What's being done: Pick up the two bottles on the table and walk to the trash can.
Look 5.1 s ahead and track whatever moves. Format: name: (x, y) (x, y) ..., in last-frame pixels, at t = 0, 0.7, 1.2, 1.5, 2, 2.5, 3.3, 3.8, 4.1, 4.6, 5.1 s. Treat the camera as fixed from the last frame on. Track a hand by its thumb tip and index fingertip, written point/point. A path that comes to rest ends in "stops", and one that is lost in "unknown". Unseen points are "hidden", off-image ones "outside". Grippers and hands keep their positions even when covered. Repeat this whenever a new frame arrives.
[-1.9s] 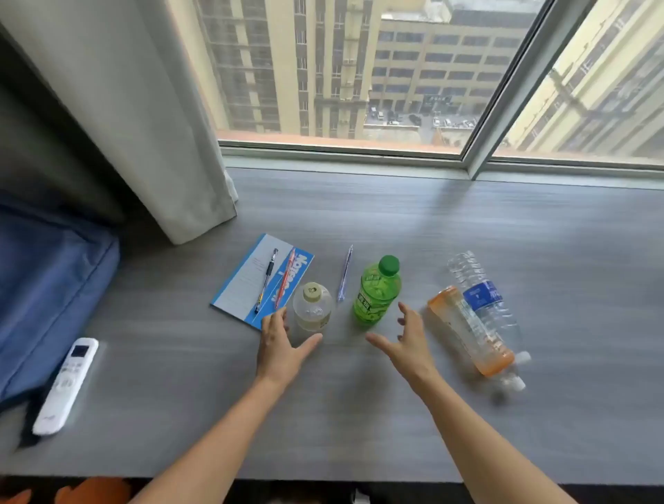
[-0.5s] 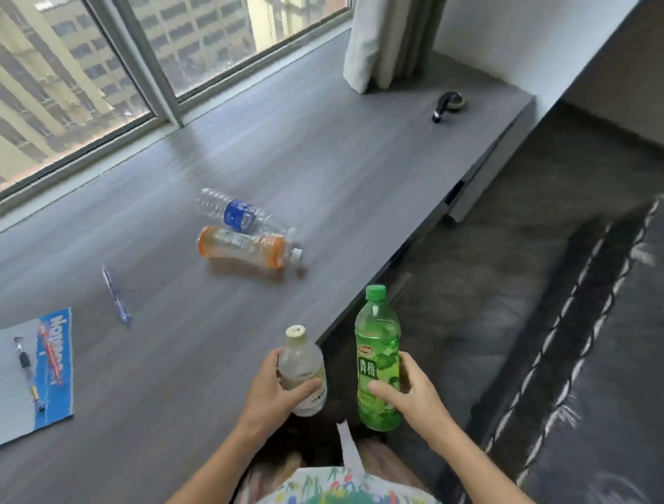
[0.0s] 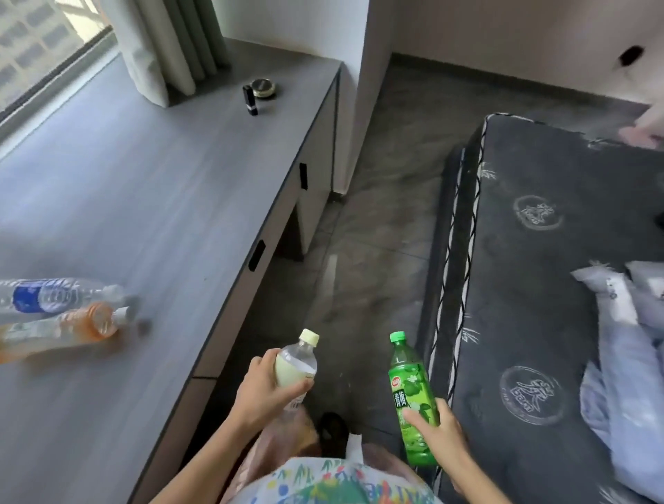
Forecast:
green plastic bottle: (412, 400) (430, 230) (482, 200) (494, 149) (484, 65) (506, 68) (574, 15) (628, 26) (653, 51) outside outside
clear bottle with pale yellow cap: (296, 370) (317, 249) (389, 150) (396, 128) (393, 86) (450, 24) (498, 7) outside (649, 1) outside outside
left hand: (311, 381)/(293, 356) (334, 248)/(313, 247) (404, 149)/(381, 150) (405, 132)/(386, 126) (403, 88)/(381, 89) (457, 26)/(444, 30) (500, 10)/(492, 12) outside (646, 3)/(641, 7) outside outside
right hand: (401, 414)/(414, 412) (422, 236)/(434, 244) (474, 199)/(488, 215) (484, 151)/(490, 166) (476, 66)/(485, 80) (497, 68)/(508, 83) (568, 12)/(570, 31) (622, 23)/(621, 42) (647, 48)/(643, 66) outside outside

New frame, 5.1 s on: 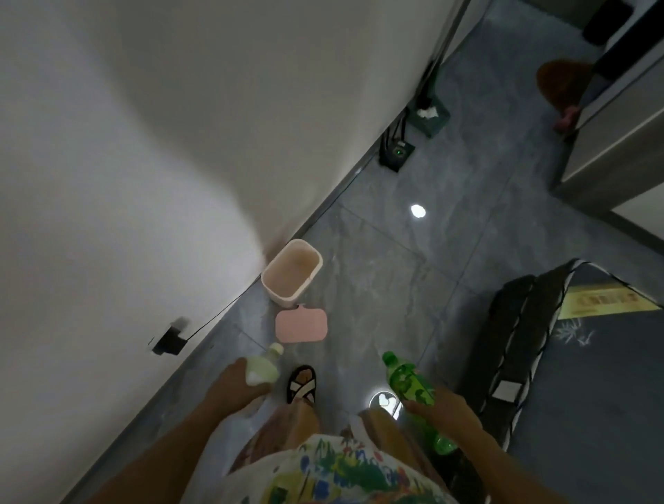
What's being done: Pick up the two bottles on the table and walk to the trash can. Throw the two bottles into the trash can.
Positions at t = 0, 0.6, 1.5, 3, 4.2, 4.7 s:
green plastic bottle: (418, 401) (414, 236) (286, 259) hidden (283, 286) (283, 286)
clear bottle with pale yellow cap: (261, 372) (319, 278) (283, 287) (283, 273) (293, 272) (293, 272)
left hand: (272, 384)/(257, 374) (334, 275)/(311, 281) (289, 280)/(278, 293) (287, 266)/(280, 276) (296, 271)/(298, 269) (327, 301)/(330, 303)
right hand: (401, 402)/(426, 399) (408, 245)/(419, 236) (293, 273)/(289, 262) (302, 250)/(295, 246) (314, 251)/(301, 237) (344, 260)/(333, 260)

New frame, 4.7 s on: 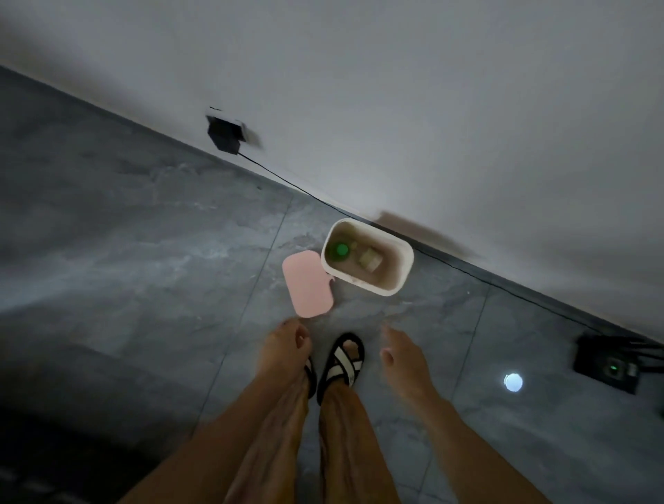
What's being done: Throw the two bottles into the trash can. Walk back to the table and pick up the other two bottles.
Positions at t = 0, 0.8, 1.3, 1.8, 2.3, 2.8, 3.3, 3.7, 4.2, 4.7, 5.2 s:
left hand: (306, 335)/(306, 340) outside outside outside outside outside outside outside outside outside outside
right hand: (386, 346)/(382, 324) (342, 479)/(336, 485) (31, 456)/(54, 444) outside outside outside outside outside outside outside outside

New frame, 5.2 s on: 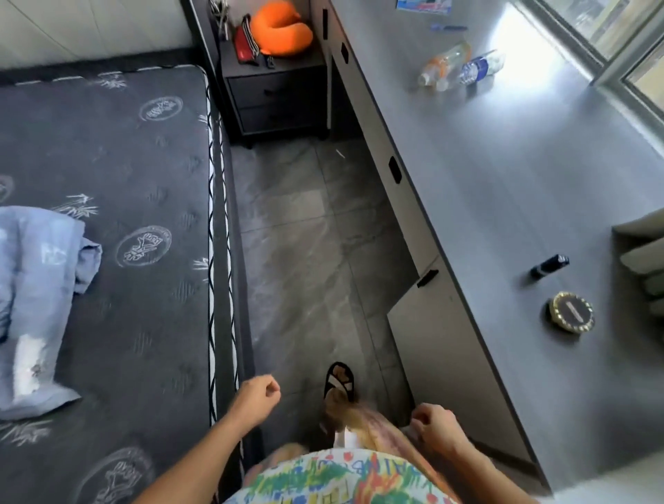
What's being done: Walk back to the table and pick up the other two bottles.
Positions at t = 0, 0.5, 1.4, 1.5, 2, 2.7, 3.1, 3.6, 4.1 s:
bottle with orange label: (444, 65) (444, 65) (444, 65) (444, 65) (444, 65) (444, 65) (443, 65) (440, 66) (407, 63)
clear water bottle with blue label: (472, 71) (472, 71) (472, 71) (472, 71) (472, 71) (470, 71) (460, 79) (450, 83) (405, 91)
left hand: (276, 395)/(280, 398) (241, 311)/(244, 308) (304, 112)/(306, 117) (315, 102)/(317, 107) (379, 60)/(381, 66) (415, 61)/(415, 65) (450, 58)/(432, 68) (446, 67)/(439, 69) (406, 62)/(412, 68)
right hand: (414, 423)/(413, 427) (357, 252)/(357, 257) (354, 137)/(352, 143) (364, 116)/(362, 119) (437, 83)/(438, 89) (459, 68)/(472, 84) (448, 78)/(458, 88) (441, 82)/(451, 94) (397, 89)/(406, 102)

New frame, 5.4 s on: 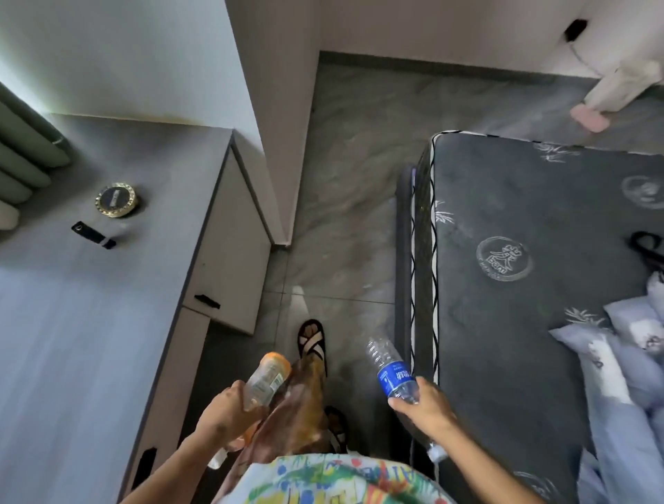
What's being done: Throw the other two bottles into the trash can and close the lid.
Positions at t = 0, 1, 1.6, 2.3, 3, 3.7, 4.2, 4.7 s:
bottle with orange label: (252, 403) (339, 164) (338, 101) (418, 11) outside outside outside outside
clear water bottle with blue label: (403, 392) (449, 202) (431, 80) (467, 62) (549, 7) (613, 34) outside outside
left hand: (266, 407)/(249, 389) (348, 166)/(335, 159) (346, 104)/(331, 103) (422, 11)/(416, 13) outside outside outside outside
right hand: (387, 401)/(407, 394) (441, 212)/(449, 217) (423, 84)/(430, 95) (456, 63)/(467, 75) (540, 8)/(546, 21) (604, 28)/(608, 47) outside outside

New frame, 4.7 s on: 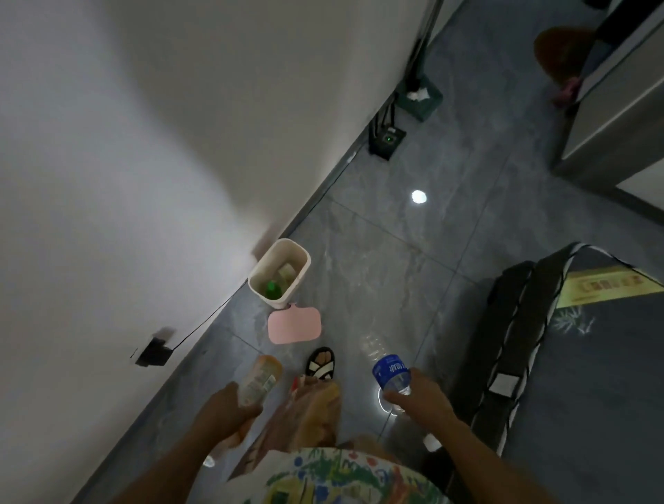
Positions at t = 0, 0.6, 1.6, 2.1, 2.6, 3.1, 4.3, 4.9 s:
bottle with orange label: (247, 400) (318, 279) (295, 282) (292, 279) (288, 278) (281, 267) (272, 269) (272, 269)
clear water bottle with blue label: (396, 382) (421, 262) (301, 259) (281, 271) (288, 271) stops
left hand: (262, 408)/(246, 399) (329, 278)/(308, 279) (293, 278)/(298, 279) (289, 275)/(293, 279) (285, 271)/(292, 279) (276, 254)/(284, 270) (277, 266)/(278, 267) (310, 322)/(312, 327)
right hand: (384, 394)/(403, 379) (414, 269)/(426, 260) (302, 264)/(301, 252) (284, 275)/(278, 266) (290, 247)/(282, 244) (303, 250)/(298, 247) (301, 248)/(298, 248) (305, 260)/(305, 268)

